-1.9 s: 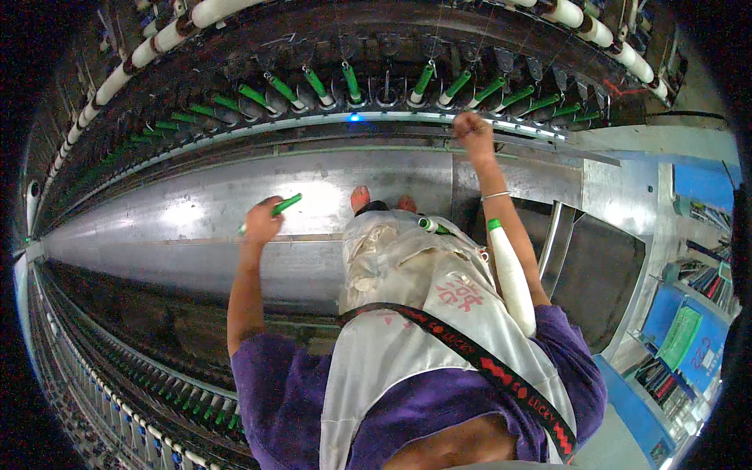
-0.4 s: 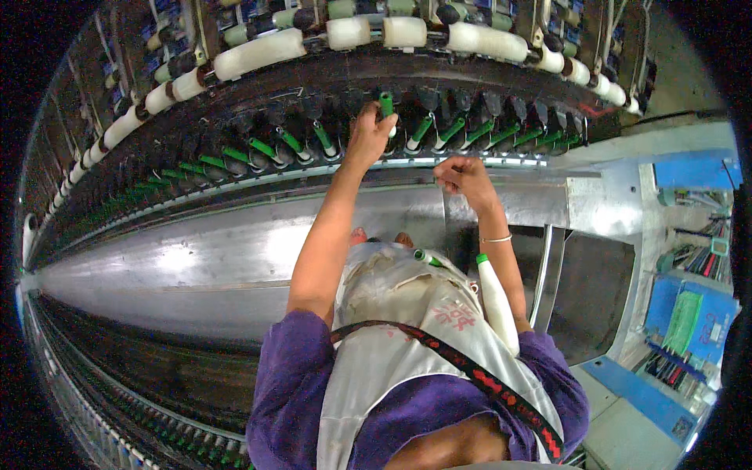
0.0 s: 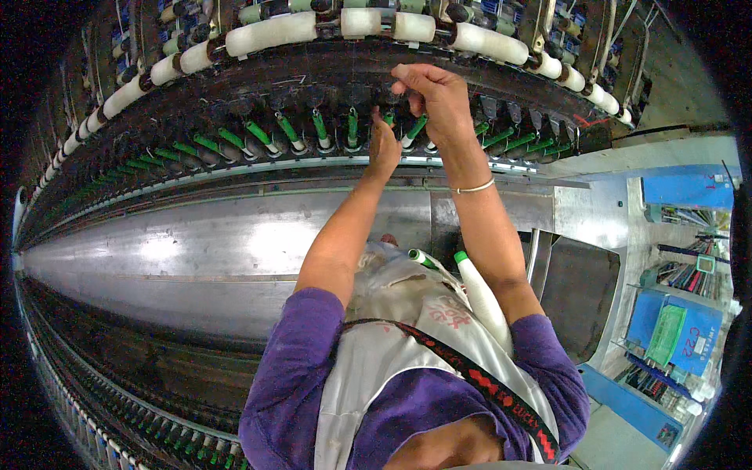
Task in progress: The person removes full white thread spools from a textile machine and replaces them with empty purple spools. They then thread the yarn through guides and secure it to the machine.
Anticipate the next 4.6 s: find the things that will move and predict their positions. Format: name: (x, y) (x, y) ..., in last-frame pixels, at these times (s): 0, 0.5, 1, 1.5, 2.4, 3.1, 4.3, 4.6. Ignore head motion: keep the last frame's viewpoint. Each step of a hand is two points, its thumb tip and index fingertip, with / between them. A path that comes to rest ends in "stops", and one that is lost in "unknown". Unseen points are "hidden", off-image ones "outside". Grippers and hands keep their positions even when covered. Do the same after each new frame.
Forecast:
white yarn spool with green tip: (482, 300) (482, 300) (482, 300) (482, 300) (456, 293) (445, 283) (446, 283) (447, 292)
thin wooden stick: hidden hidden hidden hidden hidden (472, 95) (471, 95) (428, 52)
left hand: (399, 134)/(376, 105) (377, 227)/(381, 205) (407, 121)/(424, 105) (431, 99)/(412, 64) (453, 273)/(456, 286) (442, 257)/(454, 269) (439, 258)/(451, 267) (431, 261)/(448, 271)
right hand: (399, 68)/(394, 73) (392, 142)/(392, 143) (467, 48)/(474, 34) outside (686, 203)/(686, 213) (456, 57)/(453, 45) (452, 52)/(449, 39) outside

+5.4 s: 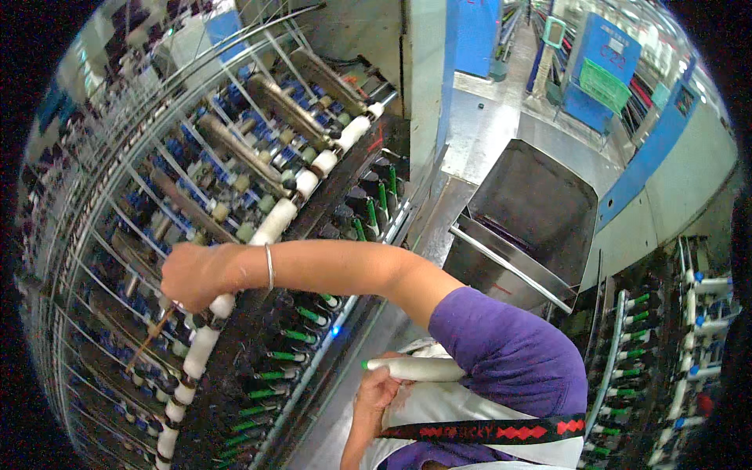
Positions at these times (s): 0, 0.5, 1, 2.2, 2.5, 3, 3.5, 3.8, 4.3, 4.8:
white yarn spool with green tip: (416, 369) (420, 373) (452, 360) (386, 351) (364, 364) (404, 355) (429, 319) hidden hidden hidden
thin wooden stick: (159, 327) (163, 321) (194, 244) hidden hidden outside stops
metal bin cart: (525, 223) (525, 223) (525, 223) (525, 223) (525, 223) (525, 223) (525, 223) (525, 223) (525, 223) (554, 198)
left hand: (377, 372)/(397, 356) (384, 374)/(403, 356) (410, 370)/(425, 357) (360, 382)/(370, 360) (355, 392)/(363, 372) (306, 402)/(325, 401) (428, 364)/(427, 351) (426, 344)/(425, 339) (458, 334)/(459, 329) (463, 272)/(467, 234)
right hand: (192, 300)/(193, 291) (200, 293)/(204, 279) (204, 271)/(206, 262) (112, 386)/(132, 412) (259, 440)/(262, 426) (360, 380)/(366, 379) (427, 282)/(436, 290) (443, 305)/(448, 302) (496, 273)/(500, 258) (529, 299)/(543, 275)

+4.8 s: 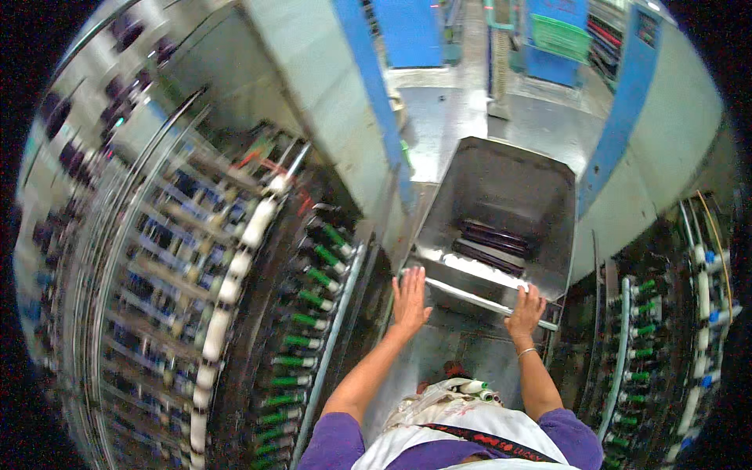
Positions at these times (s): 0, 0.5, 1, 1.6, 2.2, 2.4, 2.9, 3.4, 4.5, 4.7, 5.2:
metal bin cart: (497, 223) (514, 160) (497, 87) (467, 53) (450, 27) (438, 24) (418, 25) (401, 18) (352, 26) (342, 31) (315, 36)
left hand: (431, 308)/(424, 271) (470, 266)/(477, 233) (479, 182)/(478, 158) (467, 135)/(464, 117) (448, 88)/(446, 77) (450, 78)/(448, 72) (449, 64)/(445, 54) (434, 52)/(427, 45) (384, 46)/(372, 44) (375, 47)/(363, 45) (353, 55)/(340, 55)
right hand: (514, 315)/(523, 289) (545, 266)/(545, 241) (535, 177)/(531, 155) (513, 133)/(506, 116) (488, 89)/(481, 75) (486, 78)/(480, 66) (479, 56)/(468, 51) (450, 43)/(439, 39) (375, 41)/(366, 41) (361, 44)/(353, 45) (332, 56)/(325, 57)

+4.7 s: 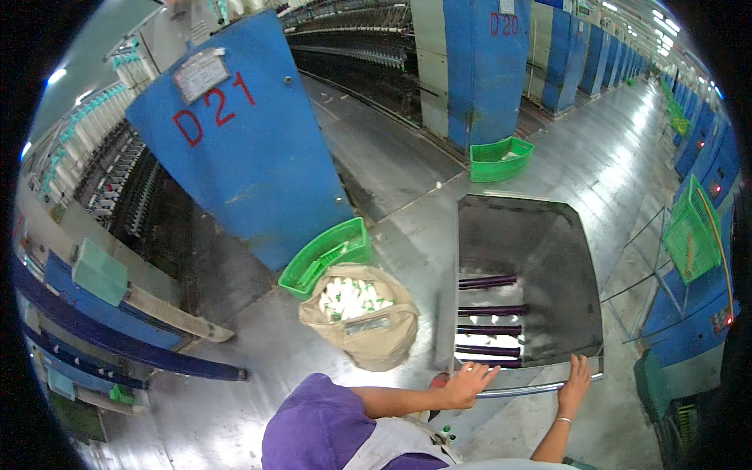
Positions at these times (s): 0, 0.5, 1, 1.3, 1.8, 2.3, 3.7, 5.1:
metal bin cart: (523, 294) (500, 217) (469, 152) (441, 134) (409, 115) (386, 100) (371, 102) (371, 95)
round green signal paddle: hidden hidden hidden hidden (248, 12) (248, 12) outside hidden
left hand: (471, 394)/(498, 366) (478, 317)/(495, 282) (453, 223)/(453, 193) (433, 195)/(430, 170) (402, 164)/(394, 147) (378, 130)/(374, 125) (210, 18)/(202, 19) (362, 130)/(360, 118)
right hand: (568, 386)/(574, 361) (564, 284)/(560, 260) (519, 192)/(512, 173) (492, 166)/(485, 149) (453, 144)/(446, 129) (429, 124)/(422, 110) (420, 113)/(411, 100) (405, 113)/(399, 105)

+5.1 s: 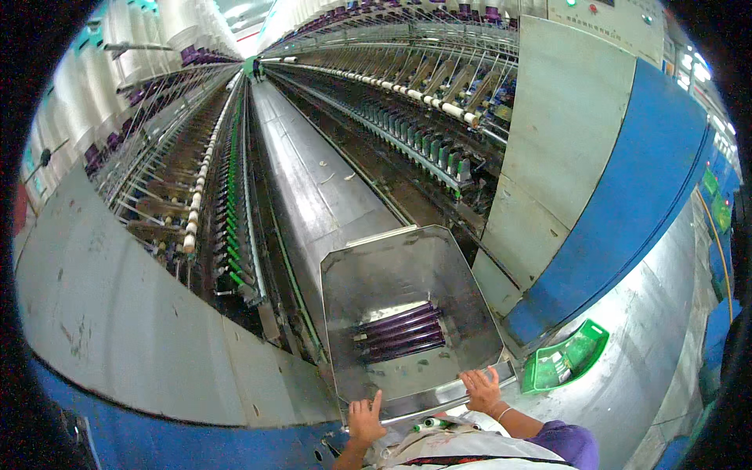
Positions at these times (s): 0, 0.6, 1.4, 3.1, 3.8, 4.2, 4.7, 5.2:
metal bin cart: (405, 320) (366, 226) (314, 154) (279, 105) (273, 98) (270, 94) stops
left hand: (382, 424)/(379, 397) (363, 315)/(355, 287) (309, 214)/(303, 197) (273, 130)/(271, 124) (268, 119)/(267, 113) (266, 113)/(264, 108) (264, 108)/(261, 105) (262, 105)/(260, 103)
right hand: (470, 392)/(462, 374) (431, 280)/(421, 257) (356, 194)/(347, 176) (297, 121)/(294, 114) (288, 109)/(286, 105) (283, 103)/(281, 99) (278, 99)/(276, 96) (275, 98)/(274, 95)

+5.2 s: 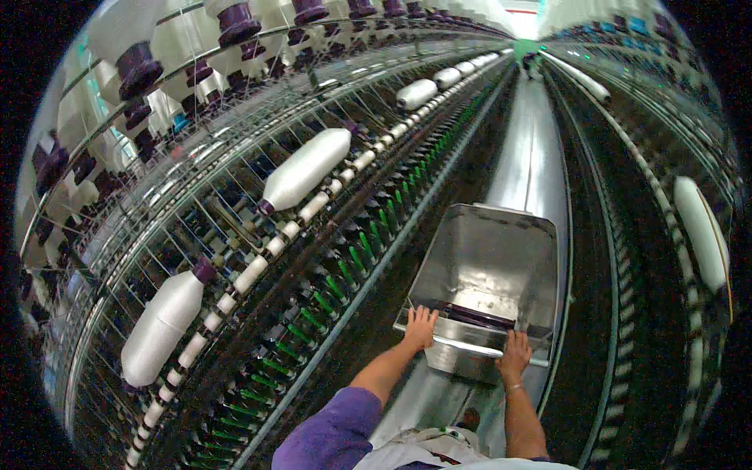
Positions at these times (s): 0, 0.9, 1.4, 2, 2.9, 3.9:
metal bin cart: (488, 286) (483, 175) stops
purple spool with thin layer of white thread: hidden hidden (306, 3) (306, 3) (385, 119) (341, 131)
left hand: (431, 340)/(434, 310) (306, 173)/(302, 152) (265, 103)/(263, 98) (264, 164)/(251, 153) (402, 177)/(399, 178) (356, 216)/(340, 215)
right hand: (497, 359)/(511, 331) (339, 143)/(334, 119) (260, 87)/(259, 87) (338, 35)/(322, 38) (441, 164)/(416, 144) (384, 154)/(369, 135)

